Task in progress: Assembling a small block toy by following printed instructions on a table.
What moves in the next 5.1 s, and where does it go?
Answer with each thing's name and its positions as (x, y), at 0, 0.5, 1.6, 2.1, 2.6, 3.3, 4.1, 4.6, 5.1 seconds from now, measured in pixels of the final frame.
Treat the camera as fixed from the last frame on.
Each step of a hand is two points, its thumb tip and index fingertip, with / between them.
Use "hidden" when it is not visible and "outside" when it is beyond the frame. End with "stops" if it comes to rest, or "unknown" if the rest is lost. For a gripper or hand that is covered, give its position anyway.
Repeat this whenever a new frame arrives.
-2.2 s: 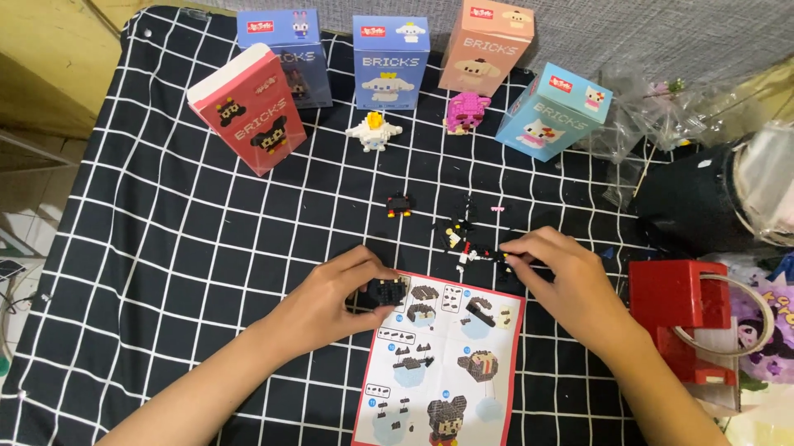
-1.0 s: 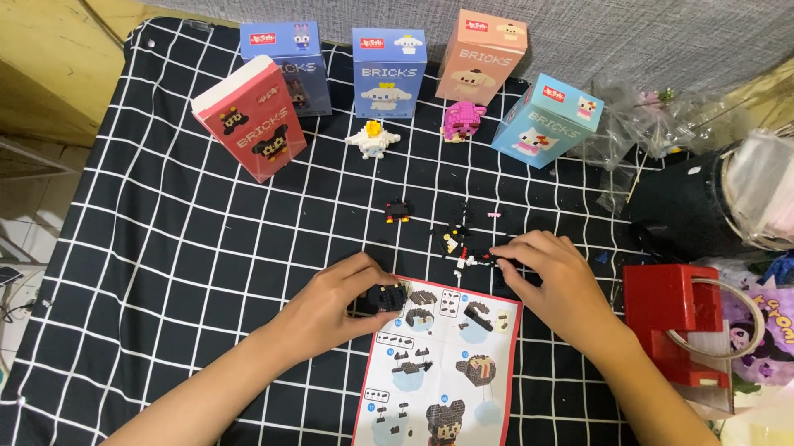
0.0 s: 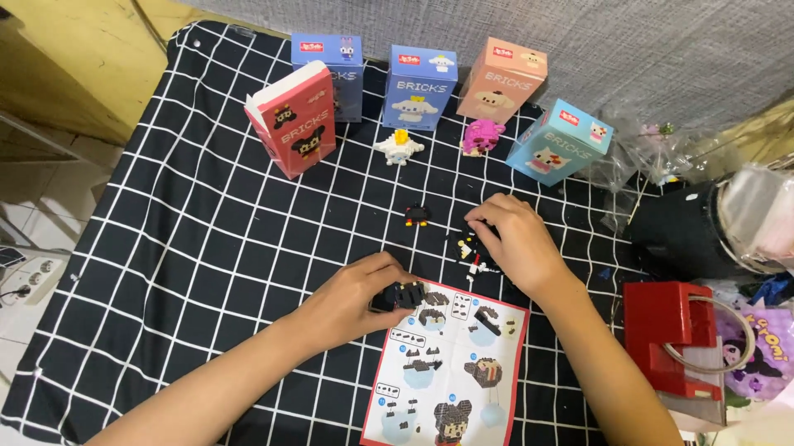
partly built black and tan brick head: (404, 295) (408, 287) (412, 281) (409, 275) (407, 274) (415, 291) (417, 295) (420, 301) (411, 286)
tiny black brick: (469, 224) (433, 267) (424, 283) (420, 279) (416, 276) hidden hidden hidden hidden
left hand: (407, 313)/(414, 282) (408, 304)/(418, 272) (414, 300)/(412, 273) (411, 292)/(403, 269) (410, 285)/(399, 271) (416, 299)/(399, 291) (415, 299)/(402, 291) (419, 307)/(406, 296) (415, 296)/(401, 288)
right hand: (472, 223)/(469, 223) (442, 265)/(431, 267) (430, 297)/(424, 280) (425, 289)/(431, 269) (425, 281)/(427, 275) (430, 296)/(427, 270) (430, 290)/(412, 264) (431, 296)/(412, 275) (428, 287)/(404, 270)

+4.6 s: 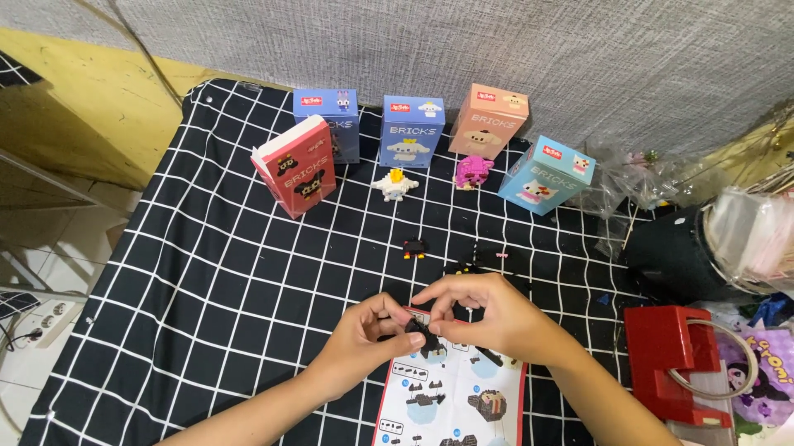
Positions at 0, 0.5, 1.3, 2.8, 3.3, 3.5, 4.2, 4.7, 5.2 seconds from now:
partly built black and tan brick head: (419, 332) (410, 318) (411, 323) (413, 314) (411, 319) (412, 318) (412, 313) (394, 291) (398, 299)
left hand: (419, 339)/(406, 328) (415, 328)/(401, 320) (417, 330)/(398, 324) (404, 318)/(397, 312) (406, 329)/(396, 311) (406, 326)/(401, 309) (403, 312)/(402, 300) (386, 293)/(393, 276) (394, 305)/(405, 283)
right hand: (429, 327)/(410, 306) (426, 319)/(401, 302) (423, 326)/(394, 301) (411, 334)/(409, 292) (411, 339)/(418, 325) (413, 337)/(417, 322) (425, 323)/(418, 317) (478, 371)/(474, 346) (499, 350)/(496, 335)

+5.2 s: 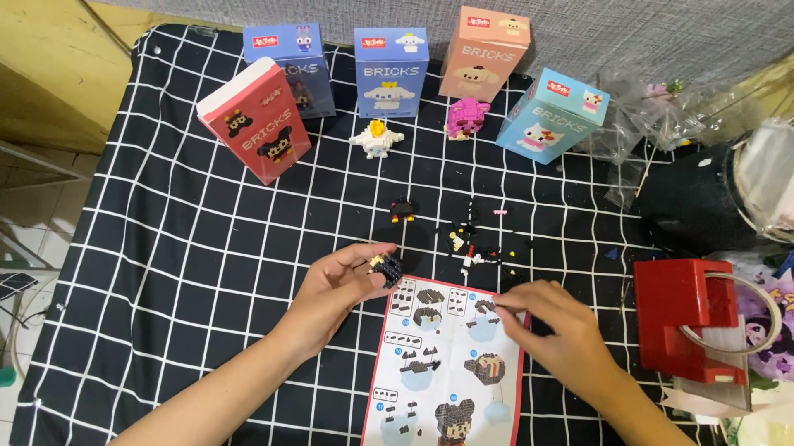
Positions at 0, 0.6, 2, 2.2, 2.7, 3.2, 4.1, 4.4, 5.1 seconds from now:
partly built black and tan brick head: (386, 269) (393, 275) (389, 275) (389, 275) (389, 276) (390, 277) (390, 278) (395, 283) (398, 282)
left hand: (381, 276)/(393, 251) (388, 283)/(400, 254) (390, 288)/(398, 259) (389, 289)/(398, 260) (390, 286)/(403, 257) (392, 286)/(402, 257) (393, 287)/(404, 260) (395, 293)/(407, 264) (398, 295)/(407, 266)
right hand: (497, 317)/(493, 302) (519, 293)/(515, 284) (527, 274)/(520, 269) (518, 279)/(514, 268) (517, 286)/(515, 265) (523, 286)/(522, 270) (534, 284)/(528, 269) (516, 294)/(512, 280) (513, 292)/(508, 288)

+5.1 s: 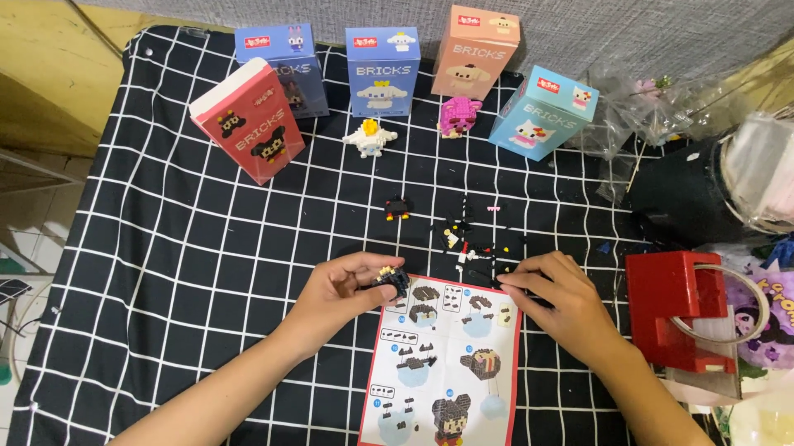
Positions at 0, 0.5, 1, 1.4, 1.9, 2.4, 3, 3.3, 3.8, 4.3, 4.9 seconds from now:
tiny black brick: hidden hidden hidden hidden hidden hidden hidden hidden (512, 261) (519, 275) (411, 288)
right hand: (506, 288)/(502, 284) (503, 291)/(499, 281) (506, 288)/(502, 279) (506, 287)/(503, 277) (497, 306)/(495, 299) (495, 318)/(493, 309) (515, 280)/(517, 268) (517, 279)/(522, 271) (523, 265)/(516, 257) (522, 275)/(518, 275) (419, 298)/(415, 289)

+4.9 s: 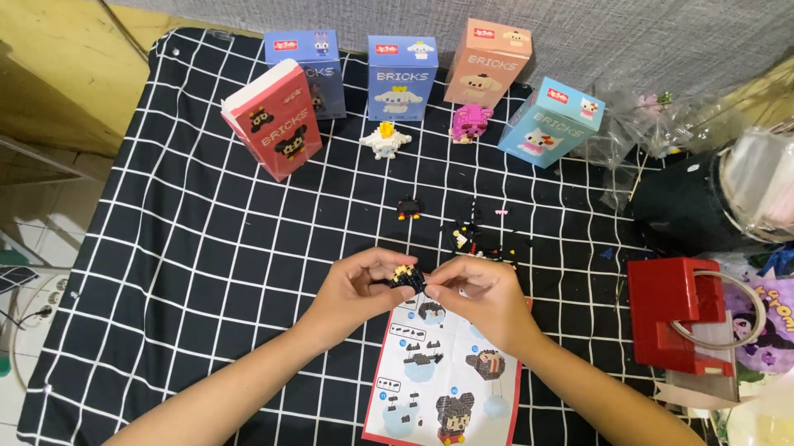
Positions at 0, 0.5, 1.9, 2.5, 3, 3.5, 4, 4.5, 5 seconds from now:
partly built black and tan brick head: (407, 278) (408, 278) (397, 262) stops
tiny black brick: (424, 284) (424, 287) (412, 266) (414, 267) (413, 268) (414, 267) (416, 265) (422, 269) (439, 249)
left hand: (411, 295)/(413, 264) (413, 296)/(417, 264) (408, 275)/(407, 244) (412, 278)/(408, 244) (411, 278)/(408, 246) (410, 278)/(408, 245) (385, 256)/(406, 245) (394, 270)/(405, 245) (389, 271)/(402, 247)
right hand: (432, 294)/(428, 284) (433, 296)/(427, 286) (415, 273)/(413, 261) (414, 276)/(414, 264) (415, 276)/(415, 267) (416, 277)/(414, 266) (421, 273)/(416, 263) (427, 272)/(422, 263) (445, 251)/(438, 243)

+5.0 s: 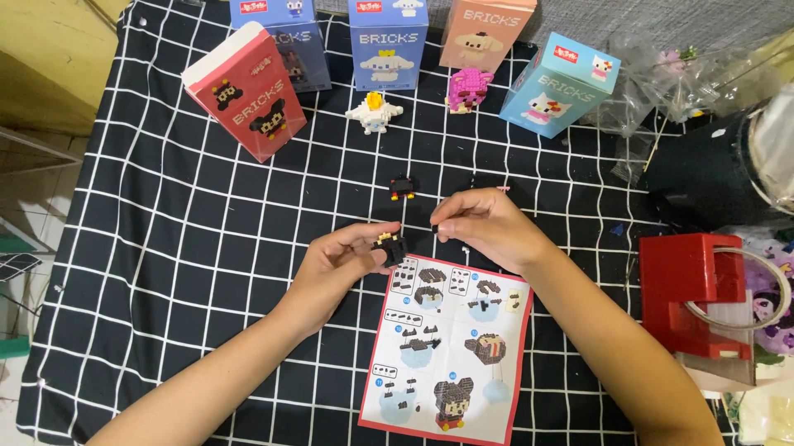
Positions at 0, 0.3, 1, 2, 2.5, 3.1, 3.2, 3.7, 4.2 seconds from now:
tiny black brick: (434, 229) (432, 232) (410, 253) (401, 247) (400, 249) stops
left hand: (380, 255)/(394, 228) (384, 255)/(397, 227) (386, 256)/(397, 228) (385, 250)/(395, 226) (385, 251)/(393, 225) (391, 263)/(389, 226) (388, 264)/(388, 227) (394, 263)/(394, 223) (398, 264)/(395, 224)
right hand: (441, 231)/(433, 223) (439, 234)/(431, 227) (418, 258)/(411, 250) (408, 245)/(404, 244) (412, 245)/(397, 251) (405, 252)/(395, 256) (404, 252)/(392, 253) (399, 261)/(398, 247) (400, 262)/(399, 244)

